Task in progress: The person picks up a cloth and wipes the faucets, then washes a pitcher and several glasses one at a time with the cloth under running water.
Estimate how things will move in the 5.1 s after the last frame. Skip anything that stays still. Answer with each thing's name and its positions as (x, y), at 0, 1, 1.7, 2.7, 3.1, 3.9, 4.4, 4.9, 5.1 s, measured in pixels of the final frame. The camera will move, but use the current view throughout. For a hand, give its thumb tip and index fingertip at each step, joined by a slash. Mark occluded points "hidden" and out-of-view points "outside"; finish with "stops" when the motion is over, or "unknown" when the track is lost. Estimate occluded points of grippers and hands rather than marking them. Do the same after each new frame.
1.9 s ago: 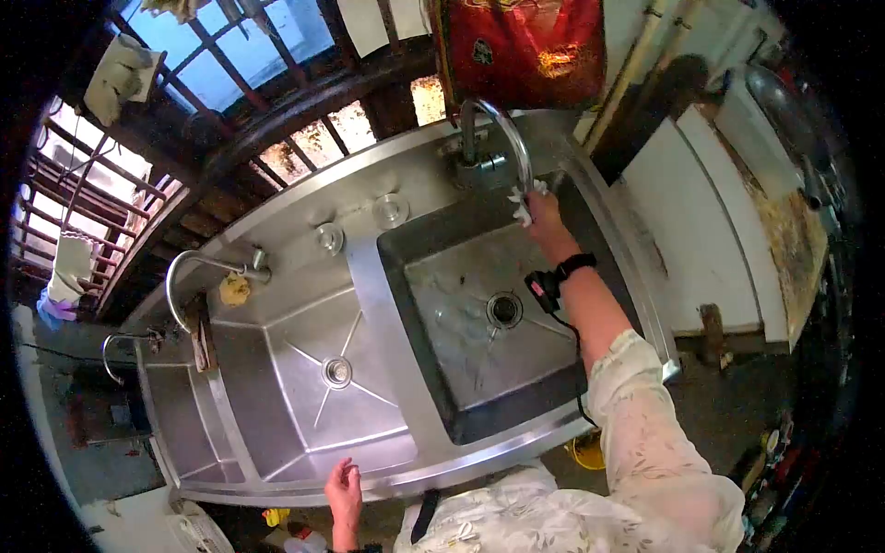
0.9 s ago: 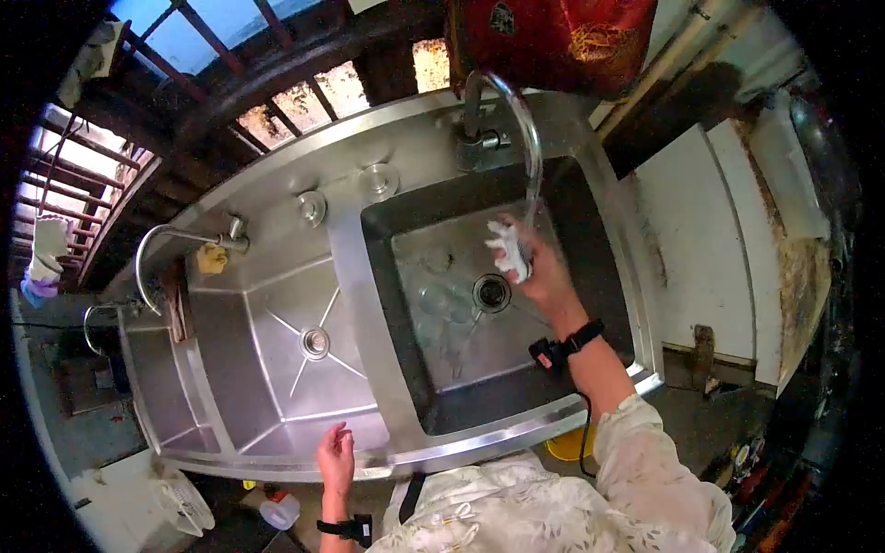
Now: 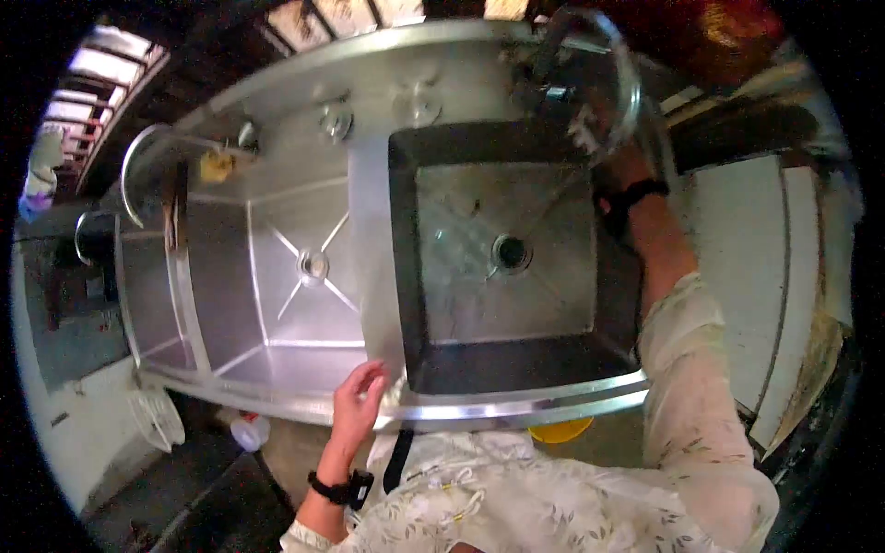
white dishcloth: (585, 131) (548, 285) (472, 351) (270, 492) (266, 464) (274, 481) (295, 473) (298, 474) (272, 490)
clear glass mug with handle: (449, 304) (457, 318) (489, 365) (294, 449) (287, 445) (296, 441) (306, 444) (299, 452) (277, 470)
left hand: (381, 376)/(381, 361) (469, 332)/(466, 326) (479, 379)/(477, 373) (228, 424)/(250, 357) (221, 446)/(260, 384) (232, 390)/(280, 368) (244, 407)/(278, 383) (251, 470)/(259, 382) (260, 487)/(237, 425)
right hand: (600, 130)/(597, 117) (556, 276)/(547, 262) (475, 371)/(474, 335) (286, 540)/(274, 453) (279, 488)/(258, 442) (289, 503)/(269, 462) (302, 488)/(290, 451) (297, 493)/(287, 435) (293, 540)/(264, 450)

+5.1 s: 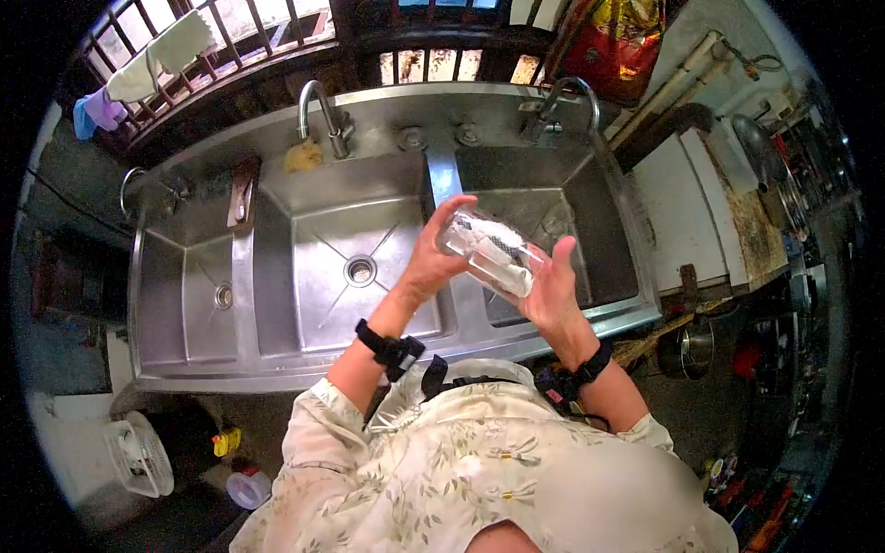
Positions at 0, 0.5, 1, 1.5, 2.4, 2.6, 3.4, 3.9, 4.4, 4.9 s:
white dishcloth: (498, 254) (487, 255) (466, 266) (532, 210) (509, 209) (501, 214) (495, 274) (497, 270) (423, 309) (530, 251)
clear glass mug with handle: (491, 252) (478, 246) (474, 254) (442, 248) (470, 238) (461, 224) (508, 257) (468, 250) (399, 269) (372, 248)
left hand: (487, 255)/(481, 197) (465, 230)/(454, 191) (442, 224)/(457, 223) (397, 222)/(409, 213) (435, 235)/(448, 221) (442, 241)/(439, 208) (484, 290)/(473, 232) (437, 247)/(442, 230) (401, 282)/(385, 283) (367, 271)/(364, 290)
right hand: (553, 232)/(491, 223) (527, 245)/(478, 221) (468, 282)/(449, 243) (533, 213)/(527, 170) (482, 216)/(494, 201) (477, 219)/(496, 208) (499, 274)/(485, 261) (498, 293)/(480, 266) (425, 318)/(422, 308) (533, 233)/(528, 230)

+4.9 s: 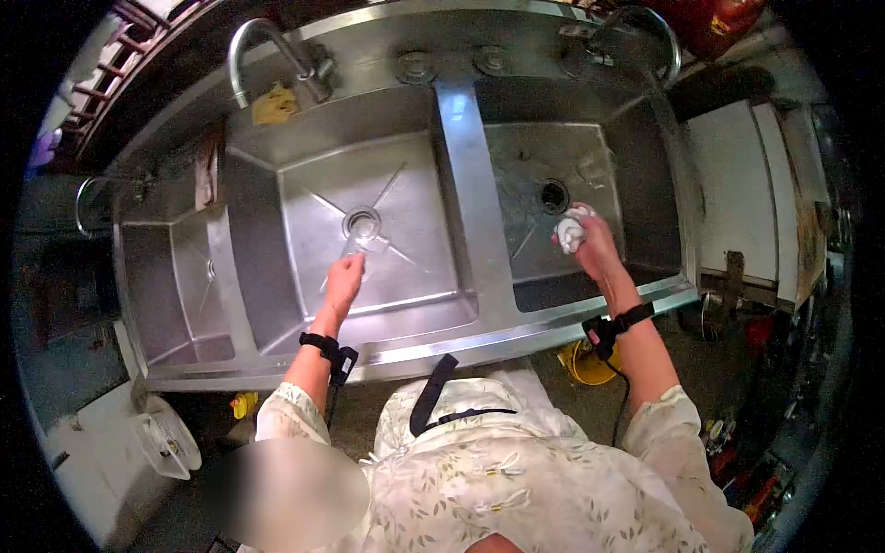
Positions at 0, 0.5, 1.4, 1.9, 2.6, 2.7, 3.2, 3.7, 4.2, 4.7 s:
white dishcloth: (571, 229) (533, 223) (621, 121) (609, 76) (629, 137) (631, 131) (616, 94) (614, 84) (620, 151) (578, 230)
clear glass mug with handle: (358, 252) (350, 266) (356, 274) stops
clear glass mug with handle: hidden (513, 210) (513, 210) (513, 210) (513, 210) (513, 210) (513, 210) (513, 210) (516, 214) (608, 201)
left hand: (362, 250)/(361, 271) (347, 266)/(353, 270) (356, 280)/(358, 283) (343, 289)/(333, 294) (349, 255)/(331, 256) (350, 257)/(333, 257) (467, 191)/(465, 181) (506, 277)/(503, 261) (511, 240)/(512, 241) (580, 241)/(577, 238)
right hand: (577, 208)/(570, 200) (540, 211)/(541, 203) (625, 102)/(619, 105) (608, 55)/(609, 63) (637, 119)/(621, 114) (644, 112)/(627, 106) (621, 83)/(612, 79) (614, 65)/(604, 63) (626, 132)/(616, 126) (584, 234)/(573, 216)

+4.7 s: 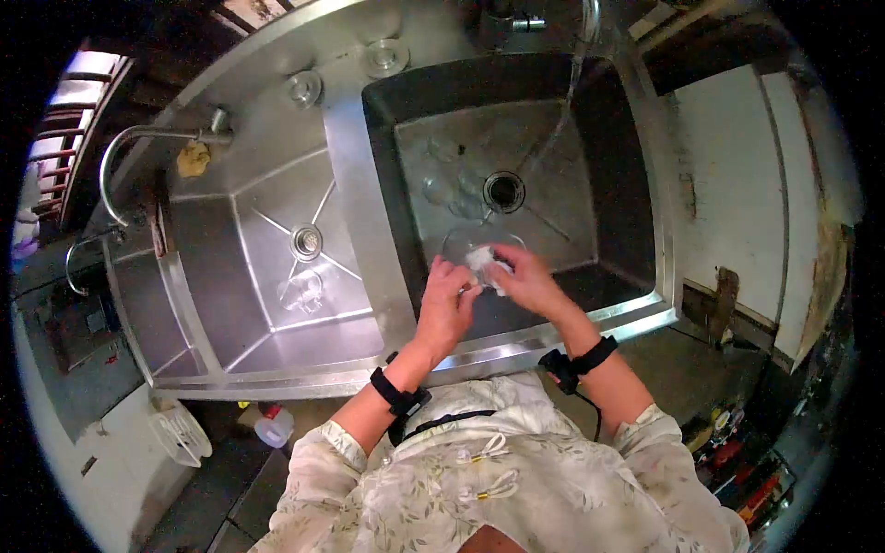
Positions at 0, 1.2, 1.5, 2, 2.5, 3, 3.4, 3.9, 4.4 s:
white dishcloth: (484, 264) (313, 443) (319, 423) (312, 450) (318, 446) (325, 441) (346, 423) (348, 415) (336, 420)
clear glass mug with handle: (477, 256) (262, 485) (232, 525) (252, 530) outside outside outside (216, 540) (216, 552)
left hand: (475, 285)/(470, 282) (274, 331)/(299, 247) (273, 338)/(306, 269) (279, 375)/(302, 287) (284, 377)/(327, 326) (311, 400)/(350, 346) (286, 385)/(300, 324) (277, 382)/(301, 327) (293, 383)/(321, 337)
right hand: (487, 272)/(482, 243) (357, 506)/(312, 382) (341, 457)/(291, 401) (326, 458)/(258, 412) (353, 480)/(297, 421) (339, 455)/(312, 416) (372, 449)/(336, 386) (345, 420)/(325, 387) (385, 451)/(316, 422)

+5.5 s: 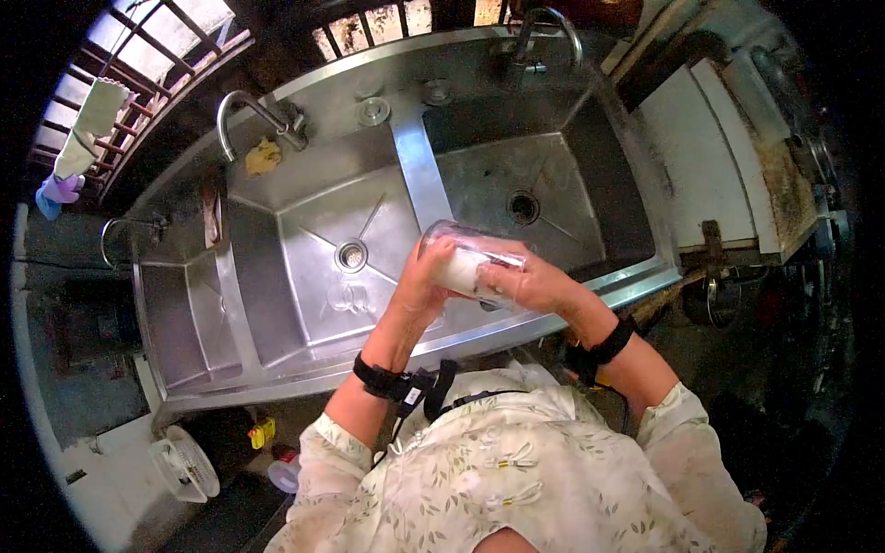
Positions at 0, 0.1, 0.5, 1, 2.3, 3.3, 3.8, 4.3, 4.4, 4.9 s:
white dishcloth: (465, 270) (478, 258) (511, 259) (540, 220) (502, 174) (415, 215) (391, 267) (389, 280) (388, 286) (426, 238)
clear glass mug with handle: (473, 263) (466, 257) (476, 273) (497, 244) (488, 161) (349, 260) (373, 259) (377, 282) (377, 283) (369, 291)
left hand: (447, 235)/(463, 227) (433, 231)/(449, 218) (448, 231)/(464, 233) (467, 220)/(475, 203) (511, 155)/(500, 124) (333, 241)/(363, 237) (346, 267)/(357, 265) (357, 274)/(363, 277) (359, 274)/(370, 277) (358, 290)/(360, 297)
right hand: (479, 273)/(452, 242) (499, 264)/(471, 235) (526, 272)/(483, 260) (519, 226)/(518, 214) (487, 162)/(482, 170) (399, 221)/(386, 200) (372, 261)/(381, 260) (378, 282)/(383, 282) (379, 289)/(383, 286) (416, 243)/(413, 242)

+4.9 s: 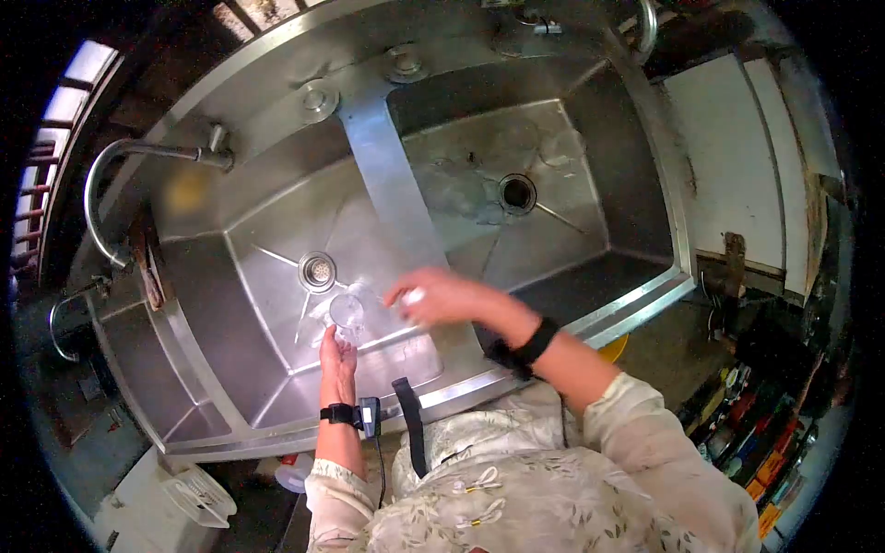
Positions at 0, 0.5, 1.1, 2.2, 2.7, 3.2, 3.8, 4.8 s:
white dishcloth: (412, 296) (460, 201) (470, 207) (594, 354) (591, 456) (601, 503) (624, 520) outside
clear glass mug with handle: (470, 202) (470, 202) (474, 226) (569, 303) (547, 344) (558, 361) (542, 394) (504, 316)
left hand: (332, 322)/(336, 323) (422, 287)/(390, 268) (503, 272)/(480, 245) (596, 328)/(569, 266) (566, 403)/(518, 317) (562, 447)/(533, 350) (535, 465)/(541, 381) (459, 393)/(500, 327)
right hand: (400, 307)/(396, 302) (455, 201)/(460, 189) (464, 213)/(472, 209) (610, 359)/(574, 346) (604, 476)/(591, 434) (582, 509)/(573, 524) (634, 496)/(647, 535) unknown

